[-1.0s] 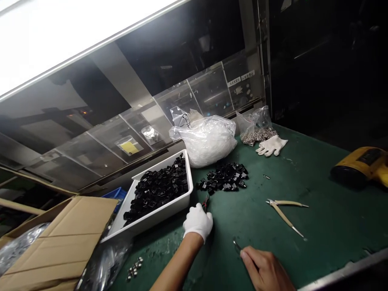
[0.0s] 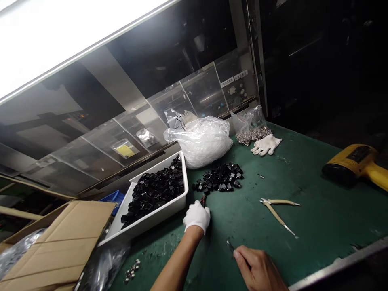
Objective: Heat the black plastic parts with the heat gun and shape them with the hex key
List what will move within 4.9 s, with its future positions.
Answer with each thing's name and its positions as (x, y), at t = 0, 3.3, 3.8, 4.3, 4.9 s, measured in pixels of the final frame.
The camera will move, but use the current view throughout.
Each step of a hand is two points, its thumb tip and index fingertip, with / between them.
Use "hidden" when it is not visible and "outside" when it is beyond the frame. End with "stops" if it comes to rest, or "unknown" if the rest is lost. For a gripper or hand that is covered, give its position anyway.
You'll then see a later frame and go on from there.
yellow heat gun: (353, 162) hidden hidden (311, 250) (310, 250)
red and black handled pliers: (203, 201) (182, 254) stops
left hand: (205, 207)/(201, 208) (182, 259)/(178, 255) stops

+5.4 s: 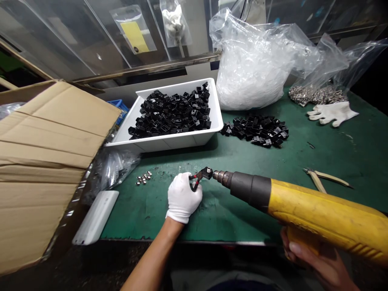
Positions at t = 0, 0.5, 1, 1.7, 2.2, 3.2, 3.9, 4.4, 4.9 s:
right hand: (290, 241)/(285, 242) (291, 241)/(287, 243) (291, 240)/(286, 240) (291, 240)/(286, 243) (292, 240)/(285, 241) (291, 240)/(284, 234) (292, 239)/(283, 228) (291, 240)/(282, 223) (291, 239)/(282, 222)

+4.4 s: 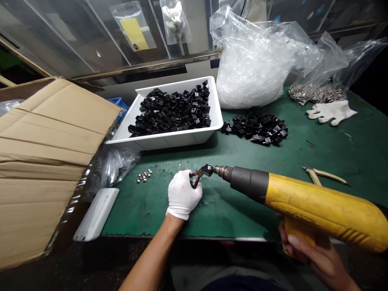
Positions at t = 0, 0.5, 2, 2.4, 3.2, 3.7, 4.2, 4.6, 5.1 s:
yellow heat gun: (307, 206) (307, 206) (307, 208) (307, 207) (302, 208) (294, 206) (283, 200) (277, 200) (275, 201)
red and black handled pliers: (196, 176) (196, 177) (197, 176) (197, 175) (191, 180) (186, 182) (178, 185) stops
black plastic part: (208, 170) (208, 170) (208, 169) (208, 168) (202, 167) (196, 166) (185, 168) (181, 167) (186, 168)
left hand: (195, 182)/(192, 177) (195, 182)/(192, 177) (195, 182)/(193, 177) (196, 180)/(190, 174) (196, 184)/(186, 195) (193, 184)/(192, 188) (188, 187)/(189, 192) (189, 185)/(189, 194) (190, 184)/(190, 194)
right hand: (289, 235)/(280, 220) (289, 234)/(281, 219) (292, 235)/(282, 225) (291, 237)/(282, 227) (292, 237)/(285, 238) (280, 240)/(277, 237) (266, 231)/(256, 219) (264, 230)/(254, 216) (262, 231)/(253, 220)

